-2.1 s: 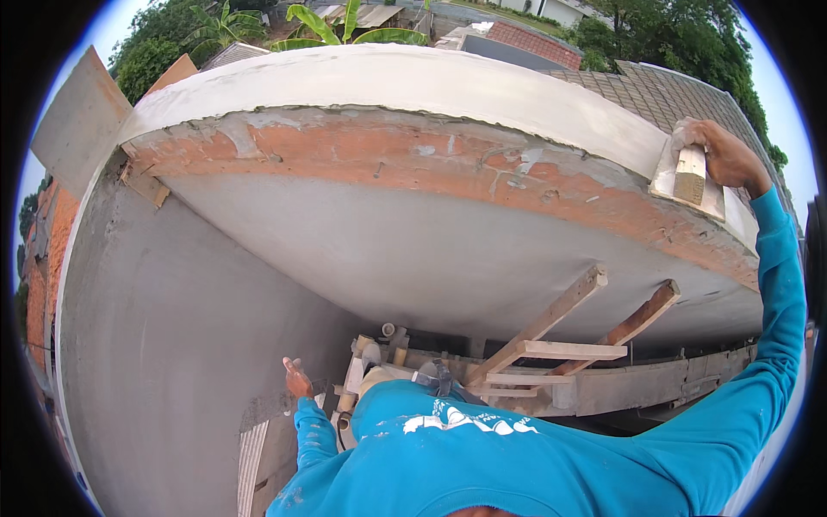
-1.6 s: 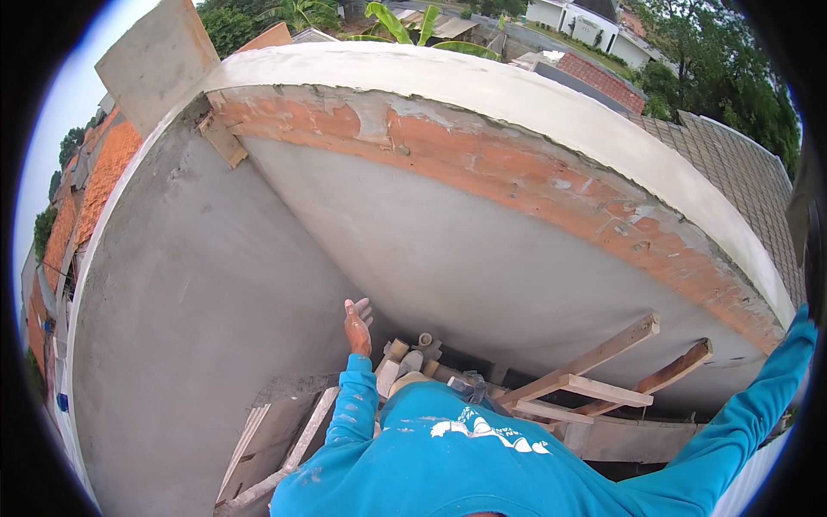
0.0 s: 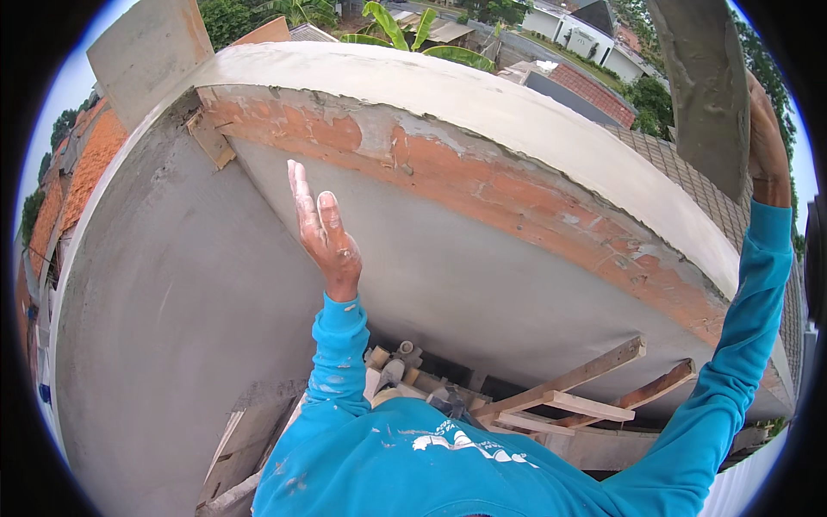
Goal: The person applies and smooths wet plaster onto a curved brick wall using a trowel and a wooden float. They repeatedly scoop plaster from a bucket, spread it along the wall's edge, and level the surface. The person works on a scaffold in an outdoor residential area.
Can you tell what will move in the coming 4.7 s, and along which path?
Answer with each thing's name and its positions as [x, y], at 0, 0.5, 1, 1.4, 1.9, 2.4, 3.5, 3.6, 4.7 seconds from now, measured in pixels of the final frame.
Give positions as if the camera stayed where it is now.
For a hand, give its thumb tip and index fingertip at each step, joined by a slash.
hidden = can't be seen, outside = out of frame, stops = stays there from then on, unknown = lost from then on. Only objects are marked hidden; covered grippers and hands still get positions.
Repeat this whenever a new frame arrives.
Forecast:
wooden plastering float: [704, 88] [489, 48] [312, 23] [307, 40] [330, 62] [290, 22] [250, 52] [252, 48] [261, 49]
left hand: [322, 195]/[294, 165] outside outside/[328, 8] [307, 26]/[295, 43] [349, 61]/[314, 60] [315, 4]/[285, 24] [249, 31]/[243, 46] [250, 24]/[247, 40] [262, 38]/[243, 53]
right hand: [725, 93]/[704, 61] [477, 45]/[451, 15] outside [610, 320]/[618, 281] [582, 338]/[581, 315] [564, 346]/[563, 330] [476, 331]/[476, 321] [475, 329]/[475, 319] [478, 336]/[476, 324]

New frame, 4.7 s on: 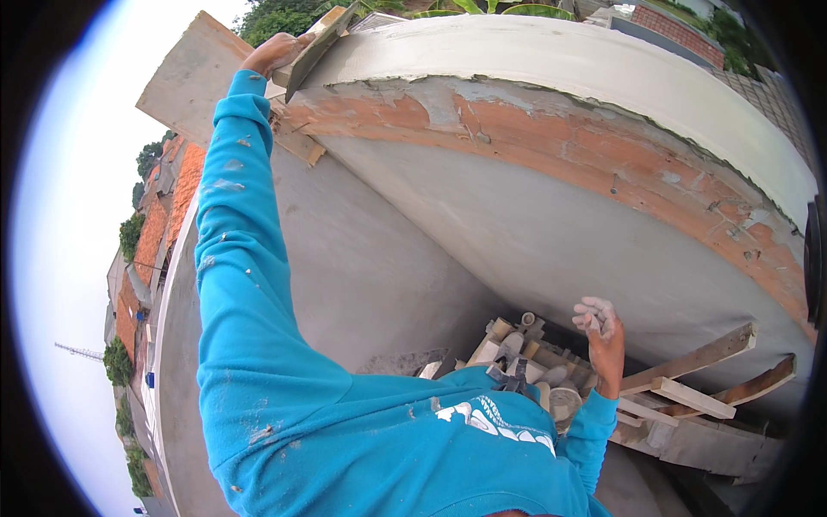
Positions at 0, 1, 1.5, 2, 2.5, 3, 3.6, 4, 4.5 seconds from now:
wooden plastering float: [317, 48] [398, 34] [483, 28] [315, 37] [335, 43] [462, 28] hidden [718, 102] outside
left hand: [312, 39]/[301, 56] [409, 7]/[381, 31] [486, 14]/[450, 28] [304, 22]/[300, 43] [335, 31]/[320, 52] [474, 6]/[440, 18] unknown
right hand: [588, 315]/[587, 301] [642, 331]/[638, 316] [639, 332]/[633, 318] [637, 329]/[633, 319] [600, 309]/[596, 298] [631, 316]/[624, 303] unknown

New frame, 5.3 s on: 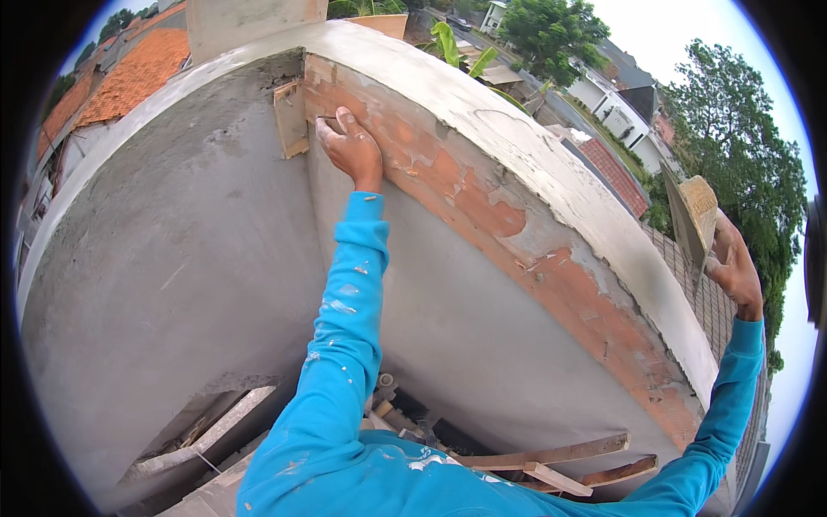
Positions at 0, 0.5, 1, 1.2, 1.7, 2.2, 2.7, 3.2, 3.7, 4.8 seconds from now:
wooden plastering float: [691, 225] [476, 23] [369, 38] [364, 47] [435, 88] [409, 25] [402, 50] [526, 133] [692, 329] [513, 136]
right hand: [700, 264]/[693, 202] [502, 38]/[475, 12] [387, 32]/[359, 32] [379, 42]/[351, 29] [461, 91]/[428, 58] [416, 28]/[394, 18] [423, 49]/[394, 41] [555, 137]/[510, 123] [701, 346]/[685, 309] [538, 131]/[491, 114]

